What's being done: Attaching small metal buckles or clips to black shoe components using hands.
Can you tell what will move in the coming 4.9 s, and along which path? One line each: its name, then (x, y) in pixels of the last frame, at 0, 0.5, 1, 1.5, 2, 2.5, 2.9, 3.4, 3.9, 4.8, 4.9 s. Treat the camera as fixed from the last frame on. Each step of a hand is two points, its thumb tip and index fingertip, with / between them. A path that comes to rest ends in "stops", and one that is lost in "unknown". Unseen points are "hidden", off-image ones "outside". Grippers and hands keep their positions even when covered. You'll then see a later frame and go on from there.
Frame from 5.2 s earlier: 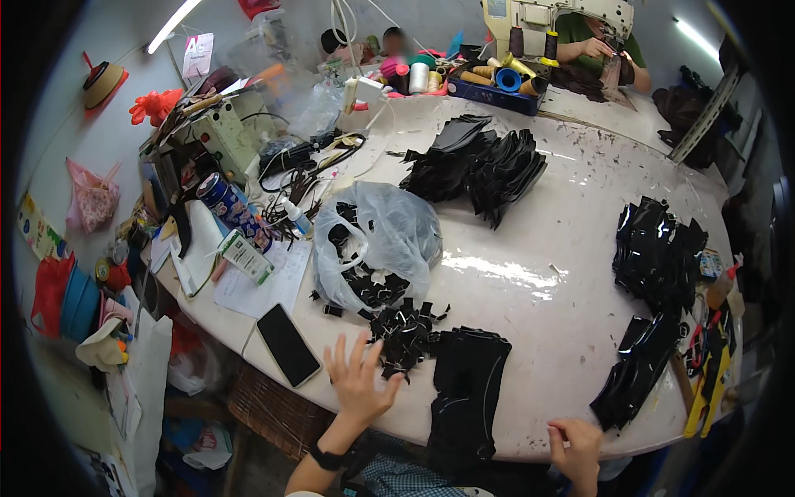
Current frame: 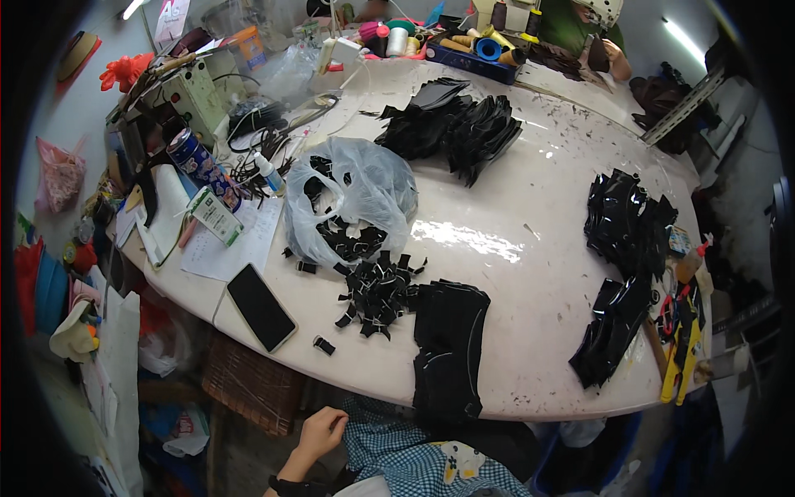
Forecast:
small metal buckle with black tab: (324, 345) (324, 345) (332, 349) (422, 373) (467, 402) (462, 413) (474, 422) (491, 402) (491, 404) (492, 384) (493, 384)
black patent shoe panel: (450, 348) (450, 348) (450, 348) (450, 348) (450, 348) (450, 348) (450, 348) (450, 348) (459, 365) (461, 396) (461, 396)
left hand: (345, 420)/(344, 417) (342, 399)/(338, 391) (325, 344)/(325, 340) (421, 365)/(425, 359) (448, 392)/(465, 389) (462, 400)/(469, 385) (467, 419)/(470, 415) (476, 378)/(478, 364) (471, 331)/(462, 319) (474, 393)/(472, 372) (474, 392)/(472, 371)

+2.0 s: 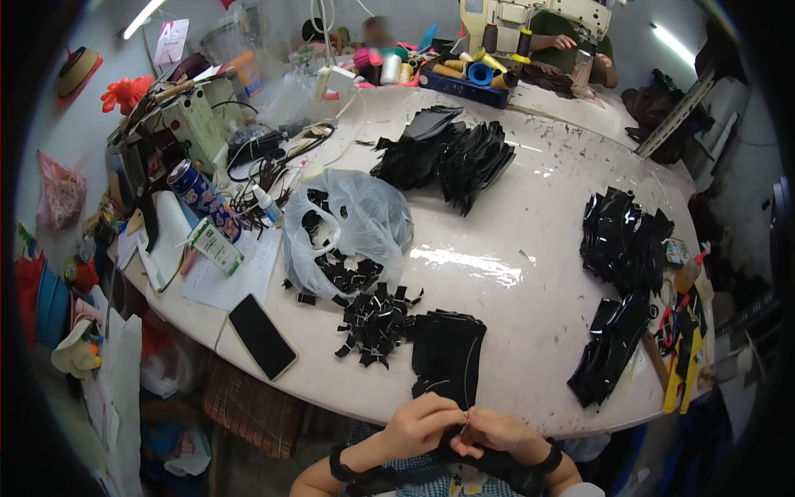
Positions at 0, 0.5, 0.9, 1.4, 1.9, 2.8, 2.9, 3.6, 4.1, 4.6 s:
small metal buckle with black tab: (465, 426) (461, 437) (473, 445) (490, 425) (490, 426) (492, 408) (492, 409) (483, 417) (494, 420) (497, 427)
black patent shoe panel: (446, 365) (446, 365) (446, 365) (446, 365) (455, 392) (458, 422) (458, 422) (456, 433) (462, 444) (463, 450)
left hand: (446, 418)/(462, 415) (459, 425)/(466, 411) (465, 442)/(468, 439) (472, 404)/(474, 390) (466, 359)/(457, 348) (470, 418)/(468, 398) (470, 417)/(468, 397) (473, 425)/(471, 405) (483, 433)/(478, 422) (481, 426)/(489, 418)
right hand: (469, 407)/(450, 436) (467, 438)/(462, 441) (477, 445)/(479, 445) (490, 429)/(493, 429) (491, 428)/(495, 427) (485, 413)/(488, 410) (485, 413)/(488, 409) (481, 426)/(482, 413) (483, 421)/(488, 413) (493, 431)/(499, 421)

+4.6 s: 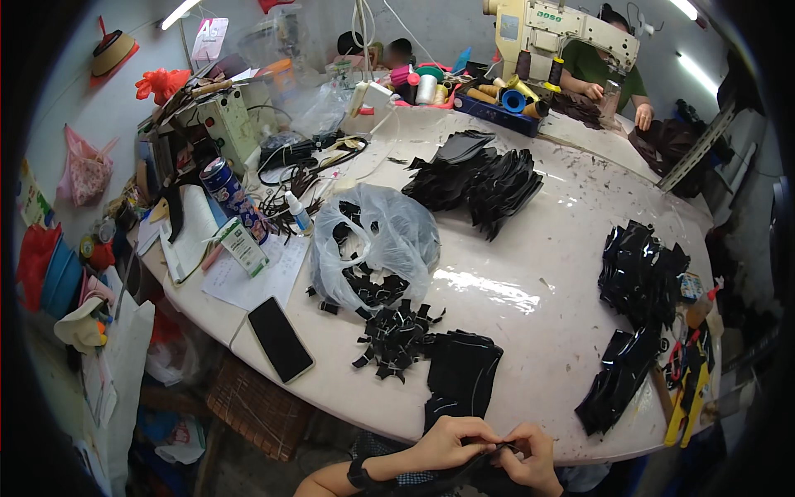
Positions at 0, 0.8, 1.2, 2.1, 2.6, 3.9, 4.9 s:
small metal buckle with black tab: (504, 447) (498, 456) (511, 424) (505, 434) (688, 345) (658, 342) (658, 342)
black patent shoe panel: (470, 467) (468, 477) (472, 446) (467, 449) (640, 376) (618, 380) (618, 380)
small metal buckle with black tab: hidden hidden hidden hidden hidden (424, 365) (486, 448)
left hand: (489, 445)/(497, 438) (489, 449)/(494, 445) (476, 438)/(493, 420) (475, 440)/(480, 429) (477, 442)/(488, 431) (411, 370)/(419, 368) (482, 448)/(486, 437)
right hand: (499, 451)/(506, 442) (500, 456)/(501, 452) (499, 434)/(519, 423) (497, 449)/(497, 427) (639, 388)/(649, 374) (505, 446)/(505, 440) (487, 452)/(486, 458)

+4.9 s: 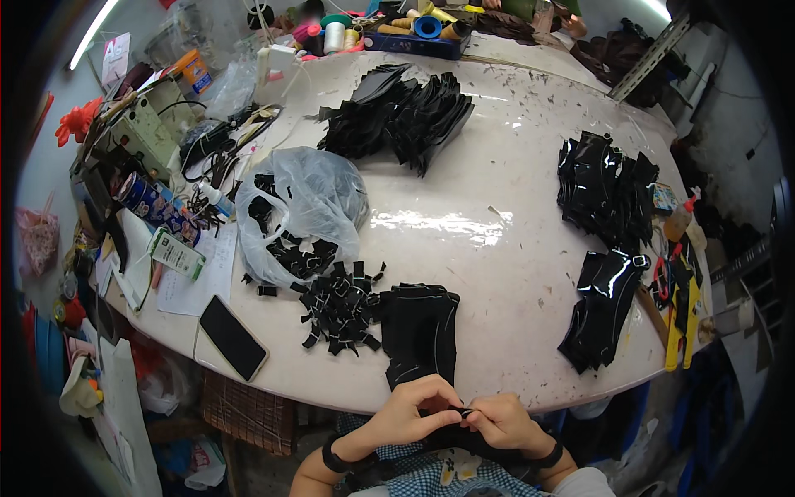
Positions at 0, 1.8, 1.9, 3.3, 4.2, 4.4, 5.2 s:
small metal buckle with black tab: (463, 413) (484, 394) (484, 394) (500, 375) (501, 375) (489, 379) (453, 380)
black patent shoe panel: (419, 340) (431, 426) (431, 426) (430, 434) (444, 433) (432, 418) (434, 413)
left hand: (458, 414)/(460, 401) (453, 403)/(443, 387) (452, 403)/(443, 386) (470, 391)/(477, 386) (461, 410)/(469, 396) (453, 403)/(457, 384) (433, 394)/(436, 377)
right hand: (465, 416)/(468, 422) (470, 404)/(474, 401) (471, 403)/(475, 400) (488, 386)/(490, 375) (486, 390)/(492, 377) (480, 392)/(490, 382) (462, 440)/(460, 427)

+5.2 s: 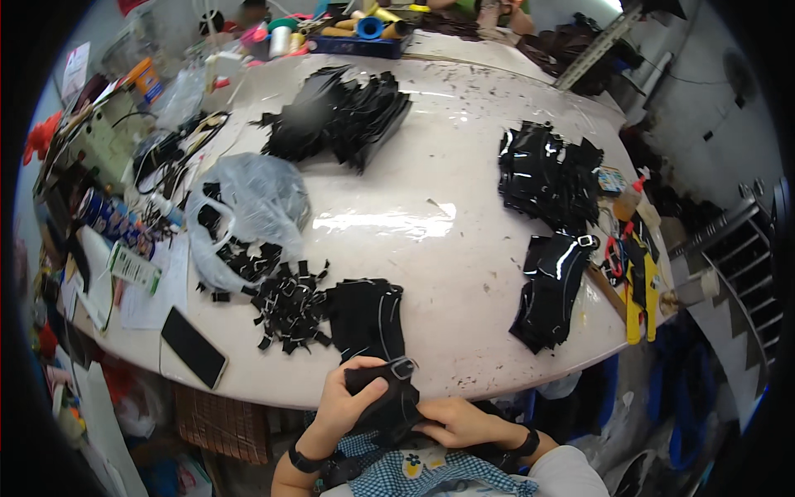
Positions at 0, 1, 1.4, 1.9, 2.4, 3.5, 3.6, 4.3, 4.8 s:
small metal buckle with black tab: (402, 368) (572, 232) stops
black patent shoe panel: (385, 400) (545, 289) stops
small metal buckle with black tab: hidden (291, 319) (299, 340) (402, 392) (413, 386) (446, 375) (442, 379) (445, 388) (425, 372)
black patent shoe panel: (368, 326) (368, 326) (368, 326) (368, 326) (368, 326) (374, 350) (373, 348) (385, 395) (389, 393)
left hand: (385, 383)/(385, 366) (288, 316)/(285, 312) (289, 334)/(285, 333) (380, 376)/(378, 375) (397, 383)/(395, 378) (369, 311)/(367, 295) (354, 297)/(352, 284) (393, 380)/(388, 357) (403, 386)/(393, 365)
right hand: (423, 427)/(419, 415) (580, 304)/(589, 292) (485, 357)/(487, 350) (406, 402)/(403, 380) (419, 387)/(421, 380) (445, 379)/(447, 376) (442, 383)/(444, 380) (439, 393)/(439, 386) (418, 378)/(422, 371)

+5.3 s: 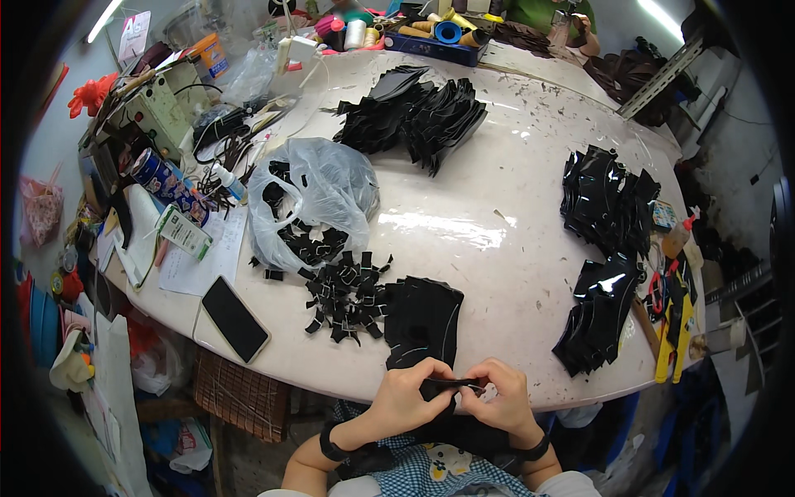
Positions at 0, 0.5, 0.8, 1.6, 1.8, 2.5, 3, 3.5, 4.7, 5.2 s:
small metal buckle with black tab: (473, 384) (475, 395) (478, 400) (469, 399) (478, 392) (481, 387) (646, 267) (637, 256) stops
black patent shoe panel: (441, 404) (451, 425) (431, 429) (443, 421) (443, 411) (446, 399) (601, 320) (597, 311) stops
small metal buckle with black tab: hidden hidden hidden hidden hidden hidden hidden (378, 306) (463, 392) (476, 392)
left hand: (452, 391)/(448, 376) (449, 415)/(463, 399) (458, 411)/(471, 392) (462, 392)/(462, 382) (453, 410)/(468, 383) (456, 400)/(461, 382) (442, 390)/(453, 374) (385, 310)/(383, 300) (446, 384)/(447, 377) (463, 398)/(460, 390)
right hand: (464, 390)/(468, 376) (461, 391)/(472, 380) (469, 397)/(478, 385) (474, 399)/(479, 390) (475, 397)/(481, 386) (480, 389)/(485, 379) (605, 351)/(610, 338) (630, 313)/(640, 305) (468, 398)/(475, 394) (482, 396)/(488, 394)

